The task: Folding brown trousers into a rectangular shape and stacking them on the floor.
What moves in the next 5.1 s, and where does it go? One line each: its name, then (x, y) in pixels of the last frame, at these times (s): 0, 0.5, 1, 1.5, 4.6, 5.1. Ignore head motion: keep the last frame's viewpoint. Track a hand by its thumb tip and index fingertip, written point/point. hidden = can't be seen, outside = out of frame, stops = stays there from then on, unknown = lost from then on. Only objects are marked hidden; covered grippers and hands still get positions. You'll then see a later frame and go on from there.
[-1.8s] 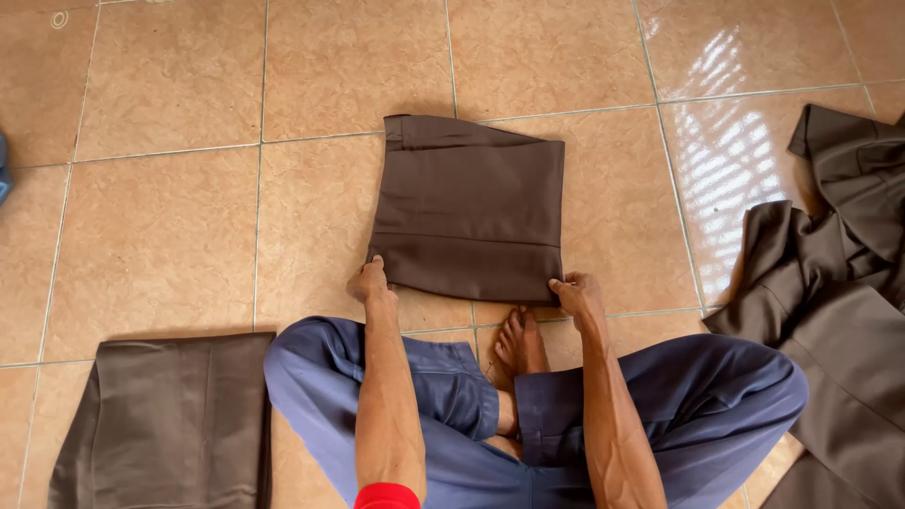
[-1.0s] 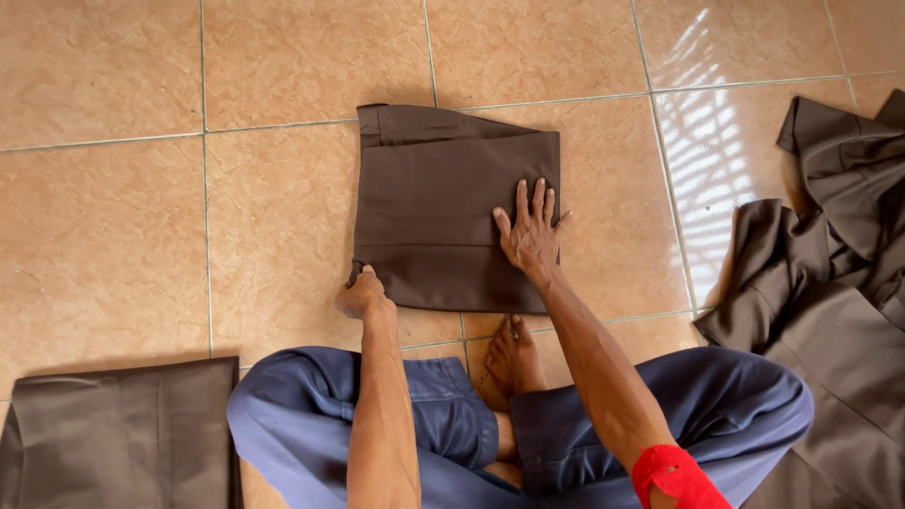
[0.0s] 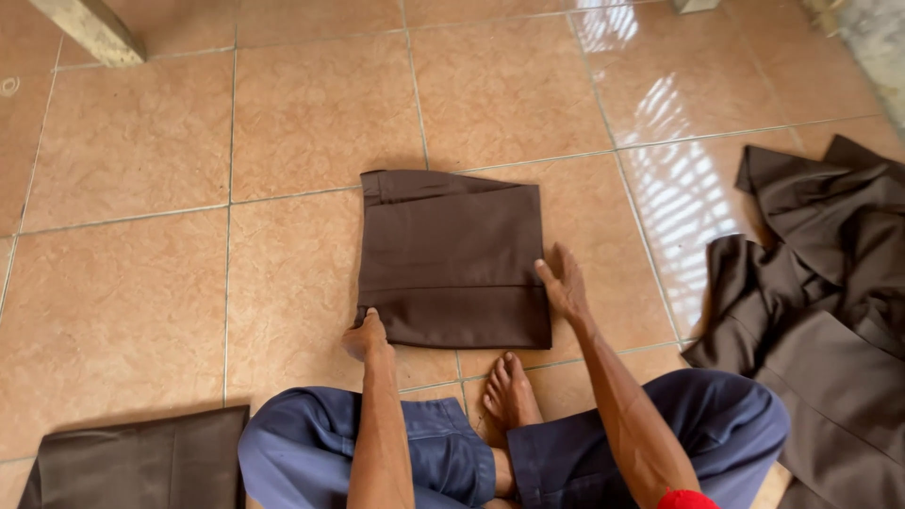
folded brown trousers: (452, 262) (468, 274) (436, 337) (173, 453) hidden hidden
loose brown trousers: hidden hidden hidden hidden outside (681, 321)
left hand: (369, 308)/(369, 320) (417, 316)/(414, 323) (395, 363)/(413, 362) outside/(133, 501) unknown
right hand: (538, 260)/(558, 243) (552, 300)/(561, 311) (596, 246)/(592, 245) (446, 152)/(427, 155) outside (642, 443)/(634, 421)

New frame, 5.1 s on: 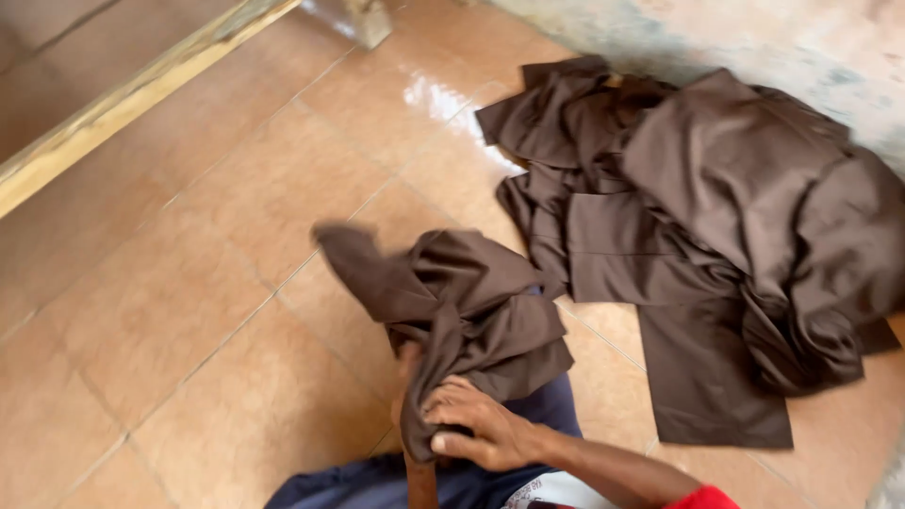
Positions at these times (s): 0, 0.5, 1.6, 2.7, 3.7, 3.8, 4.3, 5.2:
loose brown trousers: (460, 311) (354, 457) (385, 388) (350, 364) (359, 346) (359, 346) (355, 345) (316, 363)
left hand: (429, 409)/(398, 379) (431, 498)/(430, 448) (330, 425)/(325, 424) (406, 498)/(412, 477) (303, 407)/(288, 396) (289, 404)/(279, 394) (289, 417)/(274, 405) (297, 480)/(289, 450)
right hand: (441, 445)/(435, 429) (412, 405)/(387, 390) (454, 431)/(438, 387) (435, 463)/(400, 424) (390, 462)/(373, 430) (386, 457)/(374, 438) (383, 460)/(365, 446) (337, 443)/(332, 439)

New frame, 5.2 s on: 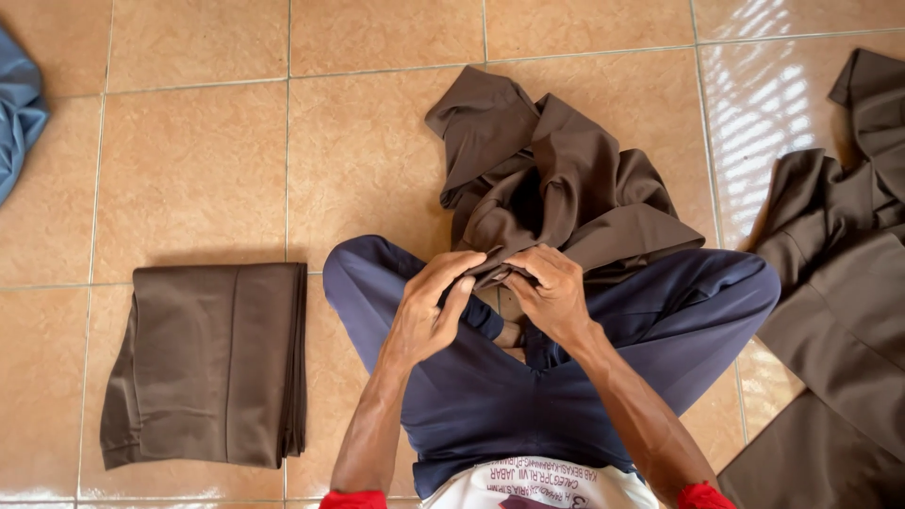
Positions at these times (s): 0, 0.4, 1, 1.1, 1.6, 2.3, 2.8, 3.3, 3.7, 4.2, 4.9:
loose brown trousers: (549, 187) (547, 188) (521, 193) (517, 195) (504, 200) (519, 194) (512, 71) (512, 154) (498, 157) (503, 164) (503, 176)
left hand: (473, 280)/(485, 249) (417, 261)/(434, 236) (423, 331)/(447, 310) (421, 331)/(449, 312) (371, 291)/(383, 269) (373, 220)/(395, 199) (262, 84)/(276, 31) (309, 216)/(326, 196) (288, 228)/(285, 215) (339, 242)/(325, 207) (375, 226)/(402, 198)
right hand: (501, 271)/(502, 265) (520, 267)/(516, 252) (557, 217)/(504, 194) (543, 202)/(485, 180) (563, 196)/(562, 195) (576, 213)/(567, 214) (698, 169)/(700, 152) (545, 235)/(543, 234) (542, 222)/(541, 223) (524, 225)/(529, 222) (521, 230)/(534, 228)

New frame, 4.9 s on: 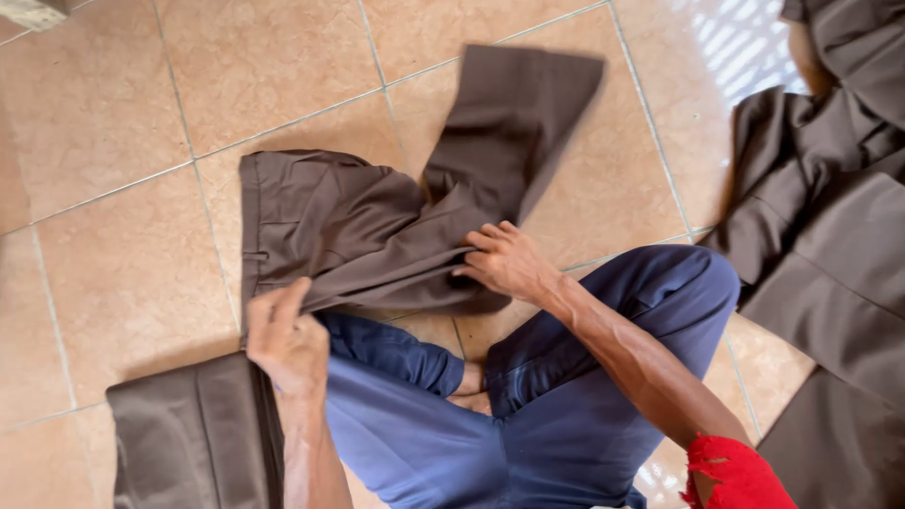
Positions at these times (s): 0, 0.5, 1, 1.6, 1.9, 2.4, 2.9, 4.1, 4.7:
loose brown trousers: (417, 226) (401, 259) (374, 230) (395, 228) (380, 241) (388, 241) (388, 240) (392, 207) (376, 166)
left hand: (297, 312)/(314, 281) (236, 305)/(250, 286) (223, 318)/(224, 281) (193, 319)/(209, 293) (189, 337)/(202, 314) (216, 351)/(218, 327) (238, 352)/(235, 332) (165, 274)/(160, 253) (114, 233)/(121, 211)
right hand: (456, 270)/(472, 262) (459, 287)/(460, 276) (544, 151)/(539, 158) (523, 252)/(529, 244) (567, 174)/(560, 189) (555, 138)/(545, 135) (563, 144)/(552, 142) (731, 85)/(793, 80) (676, 11)/(695, 6)

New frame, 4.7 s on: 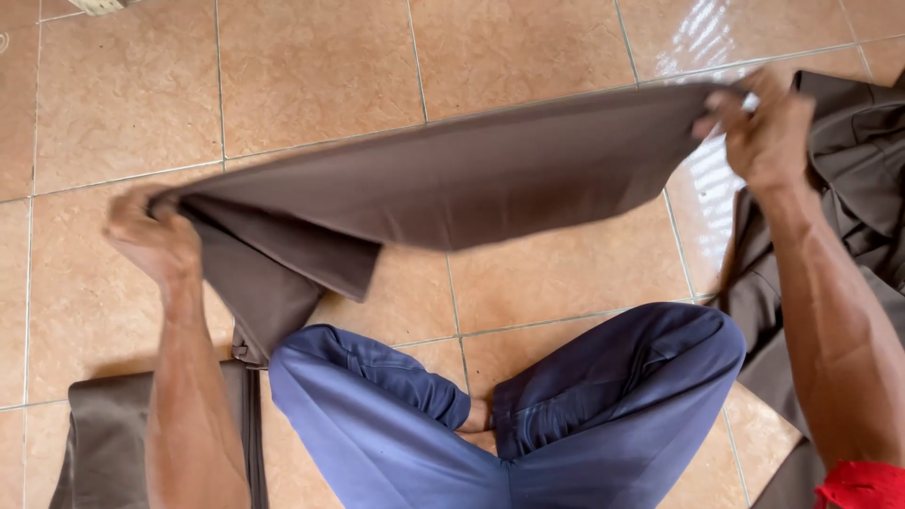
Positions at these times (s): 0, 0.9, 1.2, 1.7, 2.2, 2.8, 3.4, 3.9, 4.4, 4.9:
loose brown trousers: (431, 184) (409, 226) (408, 226) (414, 221) (415, 225) (418, 222) stops
left hand: (154, 207)/(167, 187) (283, 309)/(273, 287) (375, 295)/(366, 272) (392, 304)/(376, 276) (394, 304)/(378, 277) stops
right hand: (716, 95)/(732, 94) (613, 241)/(626, 239) (614, 259)/(625, 265) (621, 220)/(619, 215) (610, 229)/(618, 224) (609, 214)/(611, 206) (601, 200)/(613, 192) (591, 203)/(590, 193) (592, 205)/(597, 195) (600, 200)/(603, 194)

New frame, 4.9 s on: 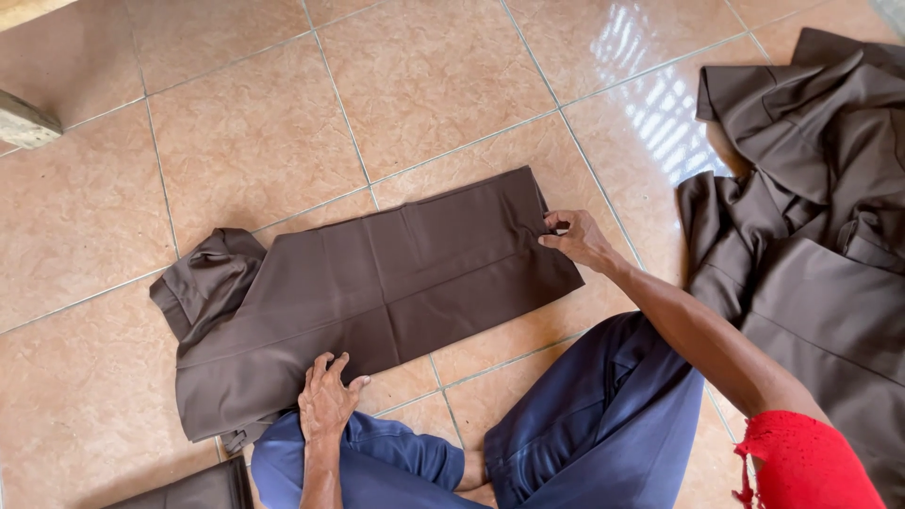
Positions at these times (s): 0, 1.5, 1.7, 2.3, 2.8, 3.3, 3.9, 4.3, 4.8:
left hand: (364, 379)/(344, 359) (364, 378)/(344, 358) (363, 379)/(343, 357) (364, 379)/(345, 356) (367, 378)/(346, 355) (395, 273)/(394, 266) (414, 205)/(408, 194) (393, 203)/(383, 195) (437, 330)/(409, 313)
right hand: (542, 241)/(544, 233) (551, 242)/(555, 223) (550, 245)/(556, 232) (544, 249)/(564, 241) (542, 242)/(558, 232) (569, 239)/(580, 230) (572, 238)/(581, 232) (568, 238)/(579, 232) (563, 236)/(576, 237)

